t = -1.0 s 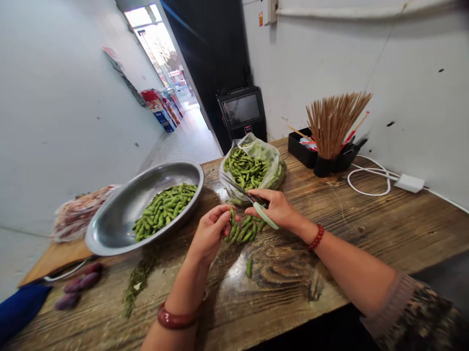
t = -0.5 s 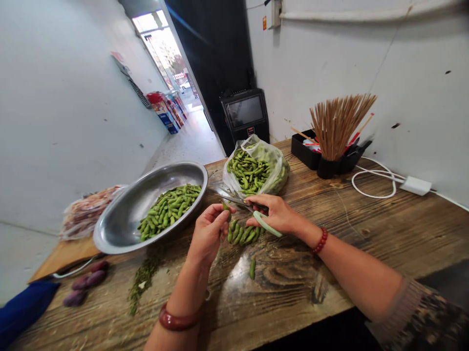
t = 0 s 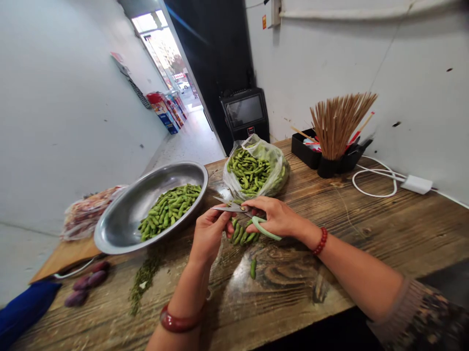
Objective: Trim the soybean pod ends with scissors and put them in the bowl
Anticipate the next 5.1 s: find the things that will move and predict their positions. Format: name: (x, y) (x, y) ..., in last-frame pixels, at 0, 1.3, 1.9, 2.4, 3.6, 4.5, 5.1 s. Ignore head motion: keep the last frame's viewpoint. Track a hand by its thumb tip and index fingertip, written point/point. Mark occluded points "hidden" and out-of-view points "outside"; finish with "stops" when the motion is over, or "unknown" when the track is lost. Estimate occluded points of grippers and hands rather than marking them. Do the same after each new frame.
green soybean pod: (226, 214) (224, 213) (227, 215) (226, 216) (220, 226) hidden hidden
right hand: (249, 233)/(243, 206) (249, 223)/(247, 203) (249, 231)/(244, 207) (249, 235)/(243, 206) (249, 222)/(246, 202) (248, 229)/(244, 205) (248, 235)/(243, 207)

